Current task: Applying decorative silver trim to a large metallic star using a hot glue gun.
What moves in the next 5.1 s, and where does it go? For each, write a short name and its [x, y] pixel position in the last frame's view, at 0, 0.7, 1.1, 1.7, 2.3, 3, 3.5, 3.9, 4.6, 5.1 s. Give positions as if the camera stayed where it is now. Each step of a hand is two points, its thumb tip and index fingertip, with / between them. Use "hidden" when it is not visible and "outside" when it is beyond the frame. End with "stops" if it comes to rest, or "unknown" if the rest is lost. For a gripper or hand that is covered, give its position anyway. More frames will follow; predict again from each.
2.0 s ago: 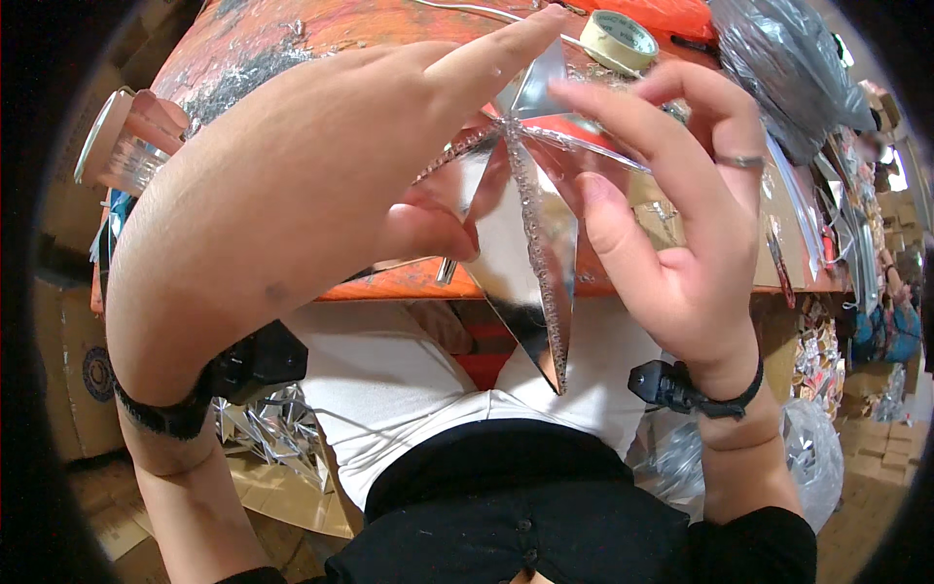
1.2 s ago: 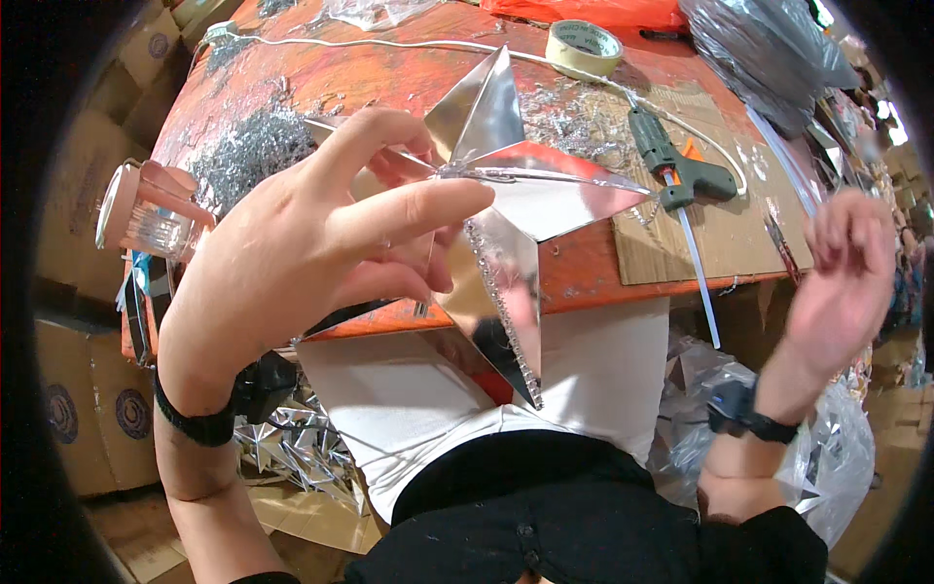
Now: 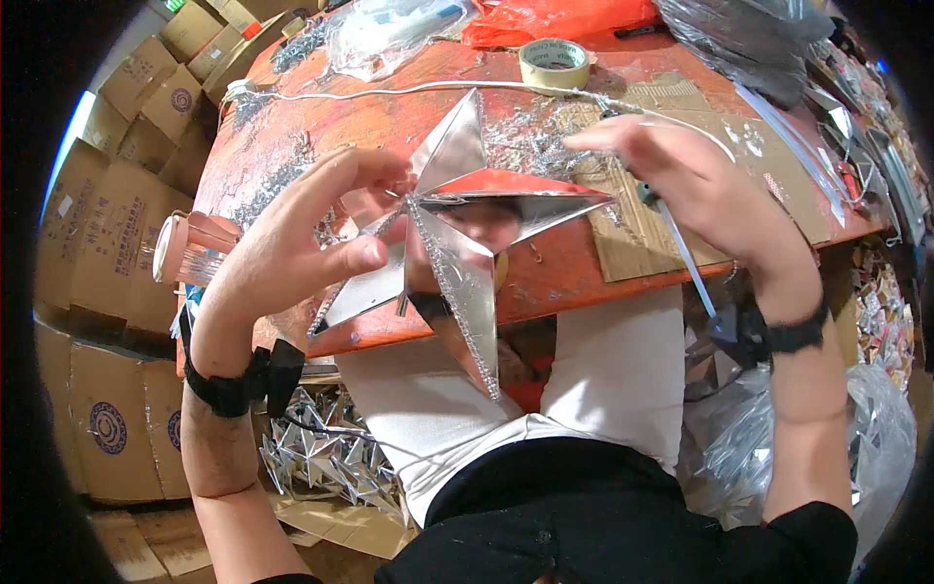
large silver star with beaded trim: [420, 219] [414, 228] hidden hidden hidden hidden hidden hidden [404, 211] [411, 213]
dark green hot glue gun: [642, 182] [642, 182] [642, 182] [642, 182] [642, 182] [642, 182] [642, 182] [642, 182] [642, 182] [652, 155]
left hand: [397, 285]/[400, 172] [398, 234]/[430, 99] unknown
right hand: [619, 142]/[592, 150] [543, 335]/[504, 410] [552, 417]/[516, 432] [468, 232]/[438, 227] [465, 227]/[438, 217] [422, 193]/[412, 168] [419, 177]/[403, 156] [437, 158]/[410, 142] [560, 291]/[555, 280] [687, 181]/[661, 141]

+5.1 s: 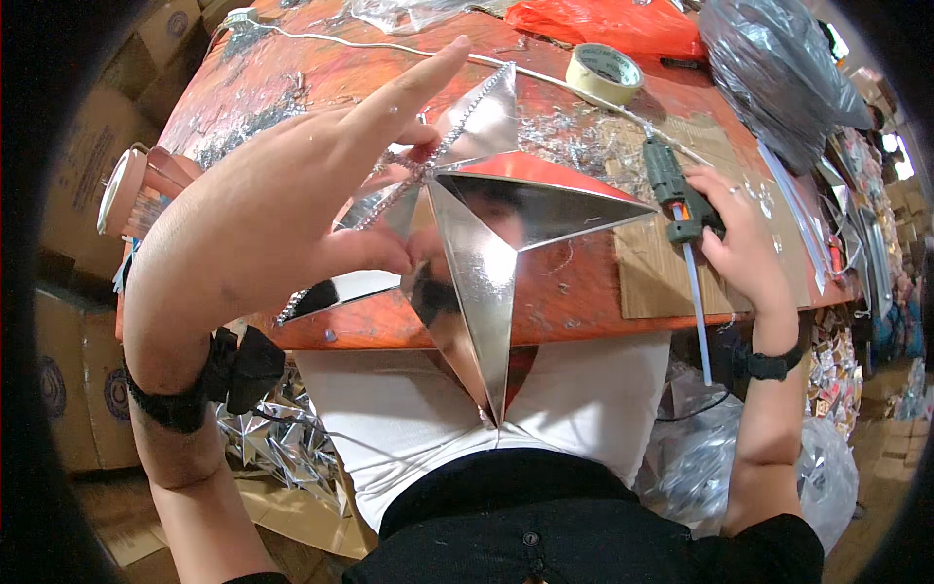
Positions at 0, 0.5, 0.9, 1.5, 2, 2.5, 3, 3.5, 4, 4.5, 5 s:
dark green hot glue gun: [677, 193] [632, 239] [594, 239] [582, 299] [620, 386] [636, 435] [658, 369] [607, 168] [698, 192] [694, 188] [766, 227]
left hand: [377, 266]/[437, 58] [382, 265]/[450, 64] [386, 256]/[449, 75] [406, 265]/[458, 97] [400, 258]/[460, 86] [393, 250]/[462, 79] [361, 251]/[421, 85] [376, 252]/[440, 91] unknown
right hand: [703, 226]/[689, 181] [616, 376]/[647, 215] [590, 343]/[650, 217] [597, 416]/[659, 276] [654, 370]/[690, 347] [649, 503]/[708, 387] [670, 447]/[701, 349] [685, 274]/[650, 194] [741, 246]/[717, 177] [744, 235]/[704, 184] [836, 304]/[763, 237]

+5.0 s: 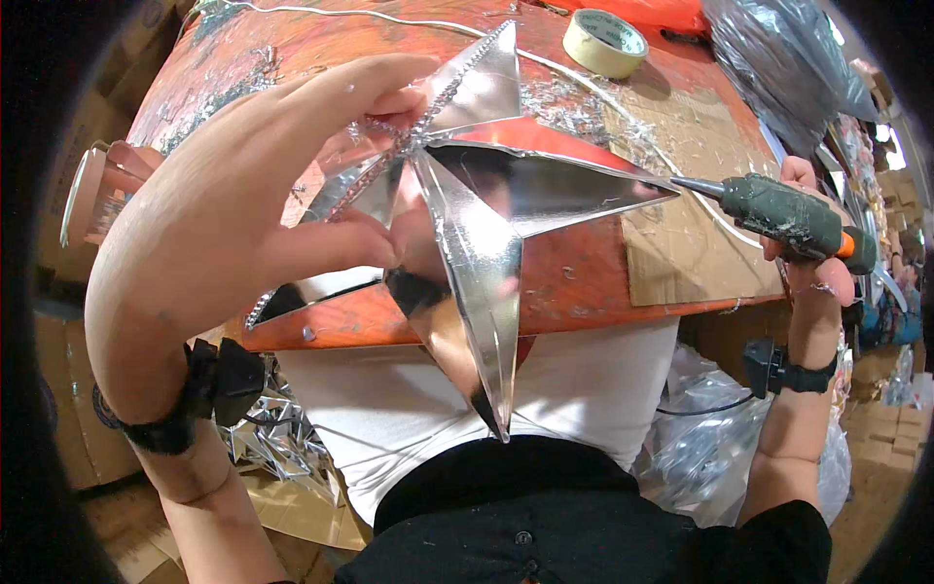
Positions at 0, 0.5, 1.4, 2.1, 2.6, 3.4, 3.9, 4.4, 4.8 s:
large silver star with beaded trim: [430, 182] [439, 177] [431, 189] [431, 190] [426, 196] [456, 164] [512, 156] hidden hidden
dark green hot glue gun: [788, 216] [759, 217] [664, 230] stops
left hand: [343, 251]/[415, 67] [342, 248]/[411, 70] [364, 227]/[435, 35] [437, 247]/[496, 46] [416, 308]/[499, 61] unknown
right hand: [850, 301]/[772, 221] [776, 264]/[764, 221] [583, 447]/[557, 472] [491, 227]/[475, 181] [477, 134]/[445, 103] [603, 156]/[517, 72] [630, 74]/[544, 10] [705, 219]/[707, 137] [537, 379]/[523, 503]

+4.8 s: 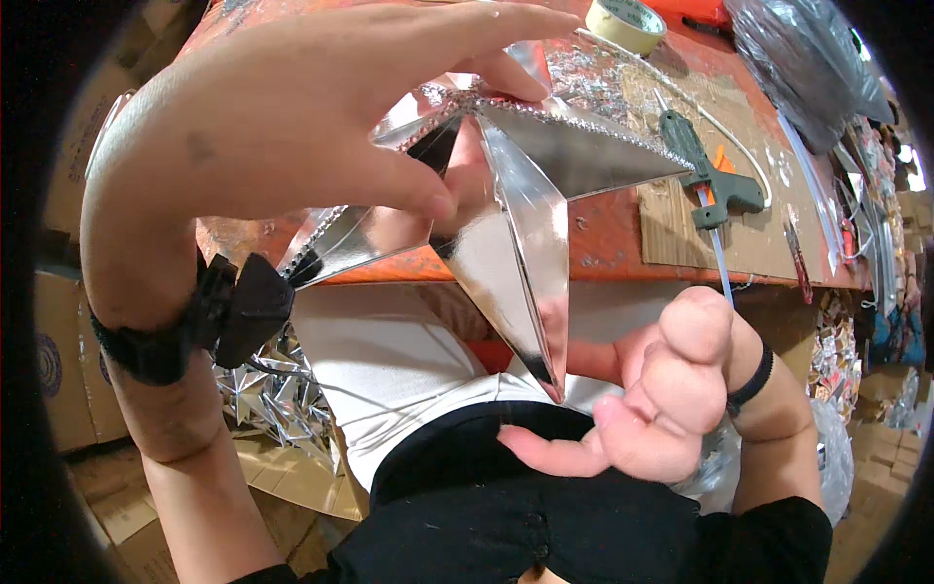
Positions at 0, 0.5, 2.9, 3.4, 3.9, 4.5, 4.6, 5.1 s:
right hand: [544, 322]/[521, 449] [621, 452]/[610, 503] [513, 109]/[501, 87] [546, 119]/[531, 104] [585, 124]/[538, 84] [544, 90]/[519, 75] [560, 72]/[523, 54] [889, 250]/[894, 227]

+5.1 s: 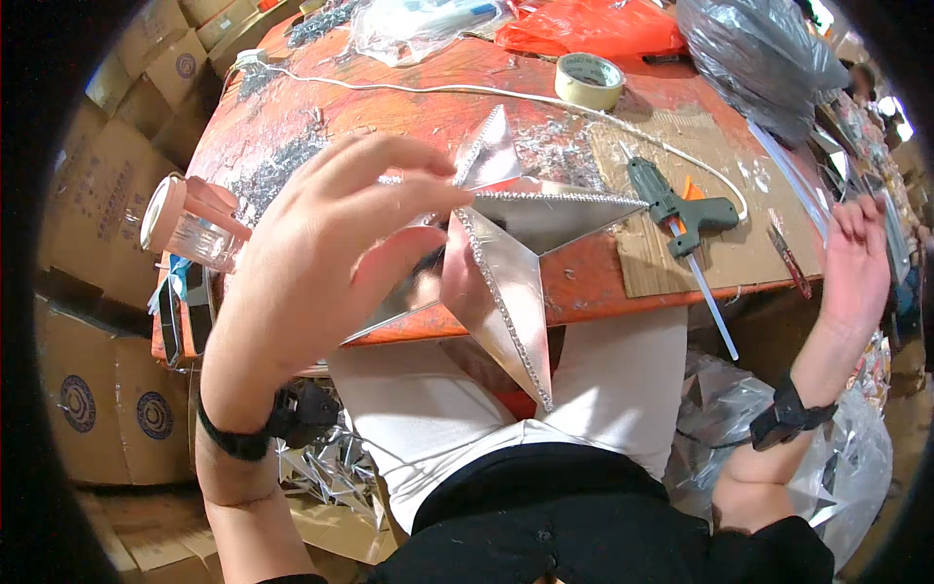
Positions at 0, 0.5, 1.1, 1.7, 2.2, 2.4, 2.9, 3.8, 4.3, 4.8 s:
large silver star with beaded trim: [467, 226] [470, 232] [470, 232] [467, 255] [321, 472] [305, 492] [297, 490] hidden hidden hidden
left hand: [417, 253]/[461, 191] [412, 233]/[443, 217] [309, 207]/[327, 233] [402, 306]/[424, 287] [336, 513]/[339, 483] [330, 519]/[335, 508] [318, 509]/[325, 498] [287, 432]/[291, 435] [340, 313]/[338, 300] [342, 280]/[333, 268]
right hand: [868, 216]/[867, 191] [862, 259]/[856, 238] [850, 263]/[837, 282] [816, 265]/[810, 237] [795, 195]/[786, 172] [779, 181]/[768, 148] [783, 168]/[765, 129] [827, 199]/[819, 194] [890, 251]/[889, 250] [868, 201]/[867, 197]

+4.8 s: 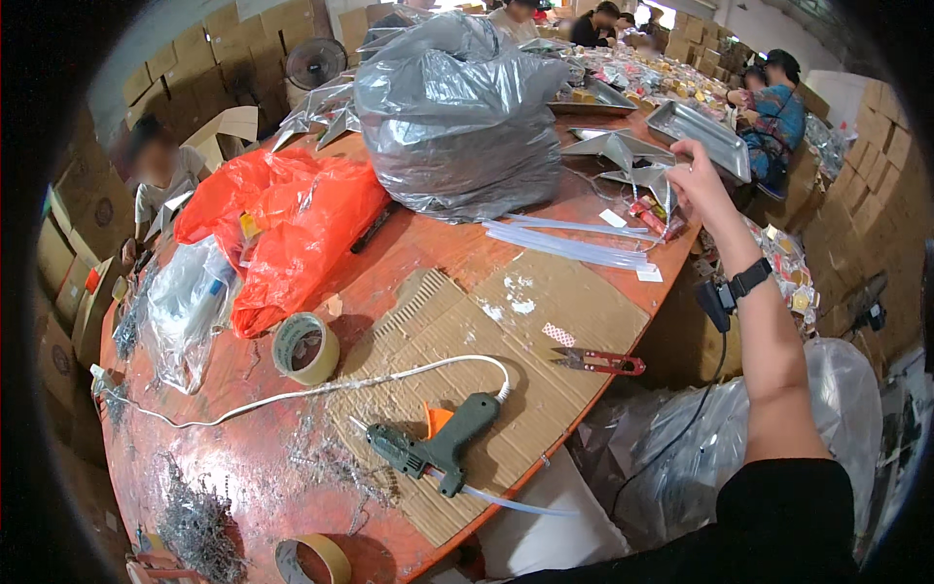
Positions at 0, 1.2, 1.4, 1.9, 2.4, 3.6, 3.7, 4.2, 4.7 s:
large plain silver star: [620, 150] [605, 81] [656, 122] outside outside outside outside outside [253, 576]
right hand: [666, 168]/[663, 162] [675, 92]/[678, 85] [745, 51]/[739, 42] [362, 455]/[366, 454] [825, 451]/[766, 344] [694, 458]/[657, 398] [672, 486]/[632, 428] [782, 341]/[770, 299] [681, 361]/[645, 318]

